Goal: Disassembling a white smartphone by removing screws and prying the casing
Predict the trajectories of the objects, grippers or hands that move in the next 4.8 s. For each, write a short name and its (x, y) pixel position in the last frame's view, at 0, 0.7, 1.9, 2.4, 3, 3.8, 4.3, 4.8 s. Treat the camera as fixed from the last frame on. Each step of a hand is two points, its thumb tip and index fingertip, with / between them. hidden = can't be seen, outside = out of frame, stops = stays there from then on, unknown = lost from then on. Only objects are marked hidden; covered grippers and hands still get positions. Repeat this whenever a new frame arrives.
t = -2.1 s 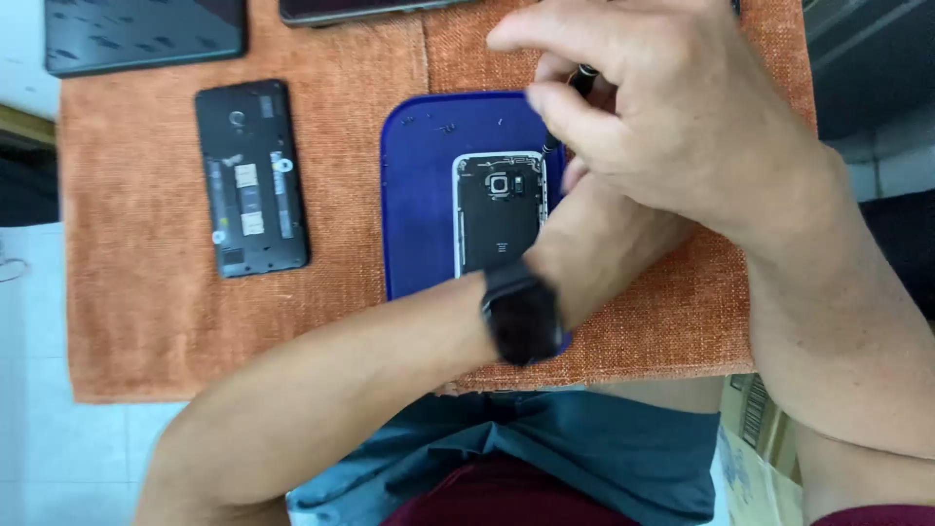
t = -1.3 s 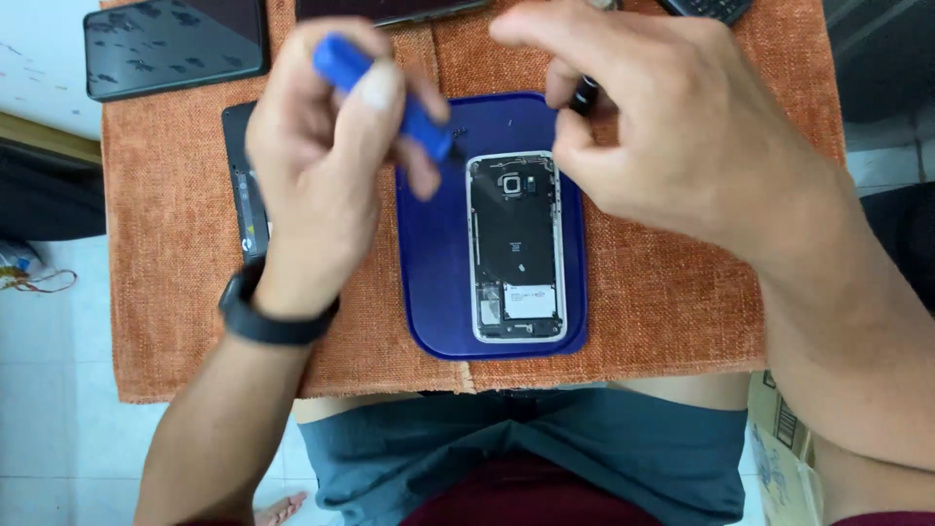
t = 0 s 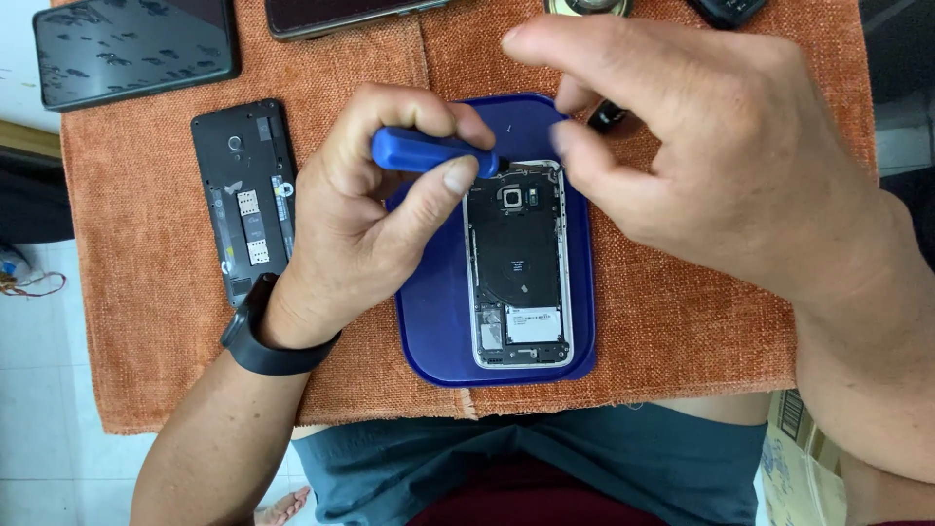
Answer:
blue-handled pry tool: (438, 155) (431, 258) (437, 255) (444, 254) (425, 266) (418, 199) (424, 154) (443, 165)
black precision screwdriver: (606, 115) (588, 132) (592, 132) (606, 113) (616, 105) (602, 117) (611, 110) (616, 110)
left hand: (471, 167)/(448, 131) (476, 284)/(398, 276) (478, 281)/(405, 266) (480, 282)/(409, 270) (491, 287)/(433, 289) (472, 214)/(459, 202) (467, 168)/(470, 138) (484, 184)/(483, 157)
right hand: (562, 108)/(523, 43) (560, 98)/(500, 68) (586, 127)/(507, 76) (575, 92)/(519, 44) (578, 82)/(542, 27) (563, 100)/(530, 39) (594, 103)/(530, 24) (562, 101)/(533, 4)

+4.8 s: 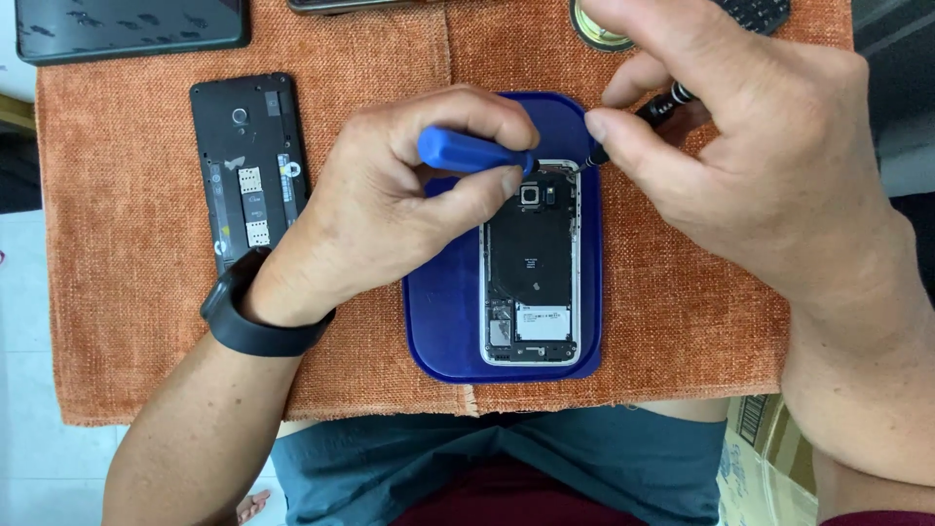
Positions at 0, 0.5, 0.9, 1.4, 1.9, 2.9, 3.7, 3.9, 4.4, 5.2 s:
blue-handled pry tool: (479, 152) (475, 152) (478, 155) (483, 159) (527, 222) (438, 185) (484, 211) (481, 224) (478, 259) (471, 258)
black precision screwdriver: (654, 111) (649, 115) (645, 119) (648, 117) (645, 116) (644, 113) (643, 115) (631, 129) (653, 116) (653, 111)
left hand: (518, 175)/(523, 146) (519, 172)/(520, 139) (521, 174)/(523, 145) (532, 177)/(533, 146) (574, 226)/(574, 197) (519, 189)/(476, 191) (513, 229)/(465, 217) (506, 246)/(459, 235) (501, 283)/(453, 280) (497, 290)/(420, 287)
right hand: (597, 100)/outside (629, 96)/(578, 19) (619, 96)/(571, 33) (578, 97)/(574, 34) (637, 102)/(576, 27) (637, 117)/(582, 17) (574, 92)/(575, 34) (612, 116)/(559, 55) (591, 95)/(591, 39) (610, 85)/(587, 25)

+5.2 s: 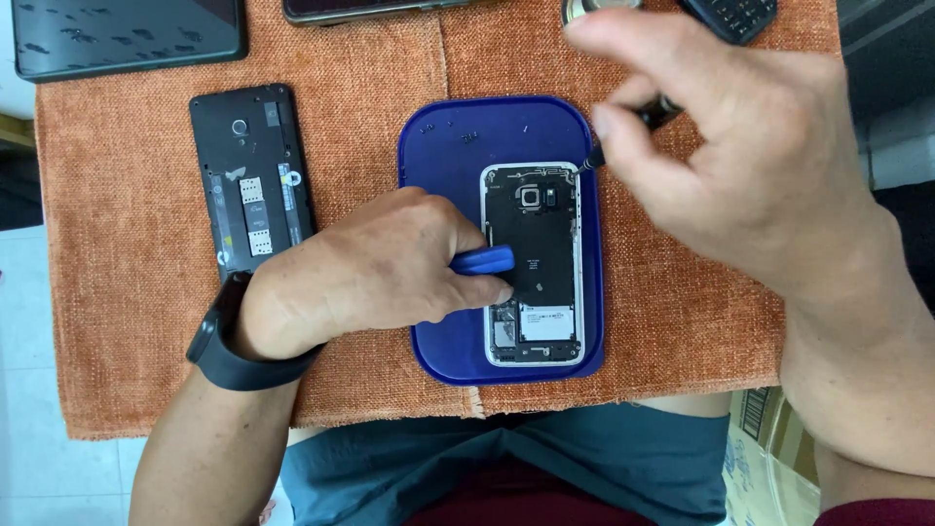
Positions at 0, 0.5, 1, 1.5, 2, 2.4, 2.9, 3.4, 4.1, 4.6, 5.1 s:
blue-handled pry tool: (475, 263) (475, 254) (473, 257) (478, 250) (479, 249) (478, 248) (475, 228) (456, 229) stops
black precision screwdriver: (652, 114) (644, 118) (667, 104) (639, 128) (650, 121) (646, 122) (649, 124) (619, 138) (632, 128) (629, 135) (616, 143)
left hand: (502, 293)/(426, 293) (505, 285)/(428, 288) (507, 295)/(427, 302) (510, 280)/(437, 293) (509, 279)/(445, 302) (511, 278)/(443, 302) (504, 245)/(463, 236) (486, 252)/(448, 240) (486, 254)/(440, 246) (488, 252)/(442, 244) (488, 252)/(449, 242)
right hand: (609, 90)/(585, 32) (605, 97)/(577, 48) (637, 72)/(596, 25) (575, 116)/(574, 40) (627, 103)/(580, 32) (620, 99)/(573, 42) (624, 100)/(578, 54) (591, 119)/(556, 68) (603, 112)/(566, 55) (568, 123)/(562, 54) (569, 159)/(551, 67)

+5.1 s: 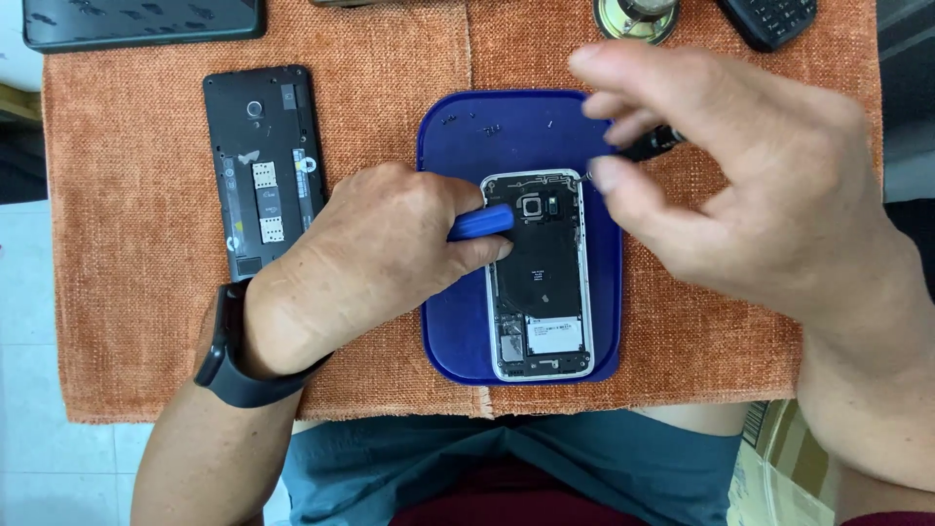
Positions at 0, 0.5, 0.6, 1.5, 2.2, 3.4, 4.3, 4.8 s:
black precision screwdriver: (652, 143) (649, 143) (649, 146) (662, 140) (666, 138) (657, 141) (652, 148) (638, 159)
right hand: (598, 157)/(590, 59) (635, 146)/(589, 61) (587, 161)/(586, 66) (636, 128)/(602, 55) (637, 120)/(607, 50) (626, 126)/(593, 60) (585, 138)/(583, 71) (640, 148)/(576, 98)

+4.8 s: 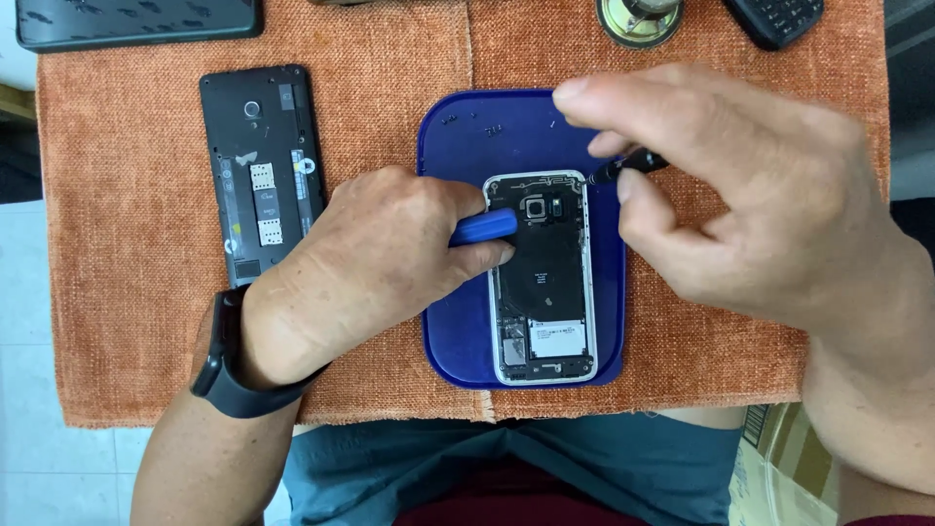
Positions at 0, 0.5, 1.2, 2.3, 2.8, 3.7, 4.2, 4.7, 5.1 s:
black precision screwdriver: (643, 161) (663, 145) (642, 163) (650, 160) (665, 144) (661, 151) (640, 166) (648, 162) (638, 168)
right hand: (644, 149)/(581, 98) (631, 128)/(598, 61) (634, 146)/(581, 99) (640, 143)/(586, 100) (588, 149)/(618, 42) (594, 159)/(602, 70) (596, 172)/(578, 100) (630, 143)/(582, 98) (604, 159)/(580, 101)

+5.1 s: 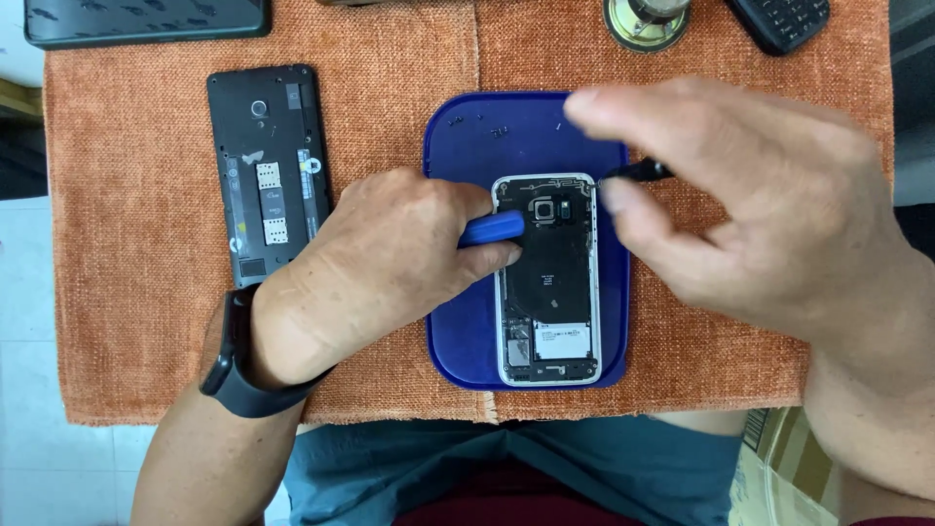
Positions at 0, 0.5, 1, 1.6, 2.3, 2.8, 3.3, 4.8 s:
black precision screwdriver: (646, 171) (670, 151) (665, 156) (677, 146) (670, 153) (676, 147) (662, 157) (664, 160)
right hand: (611, 162)/(589, 104) (649, 133)/(609, 84) (621, 158)/(606, 71) (649, 136)/(624, 59) (627, 151)/(611, 69) (625, 132)/(618, 65) (613, 149)/(605, 81) (593, 151)/(607, 95)

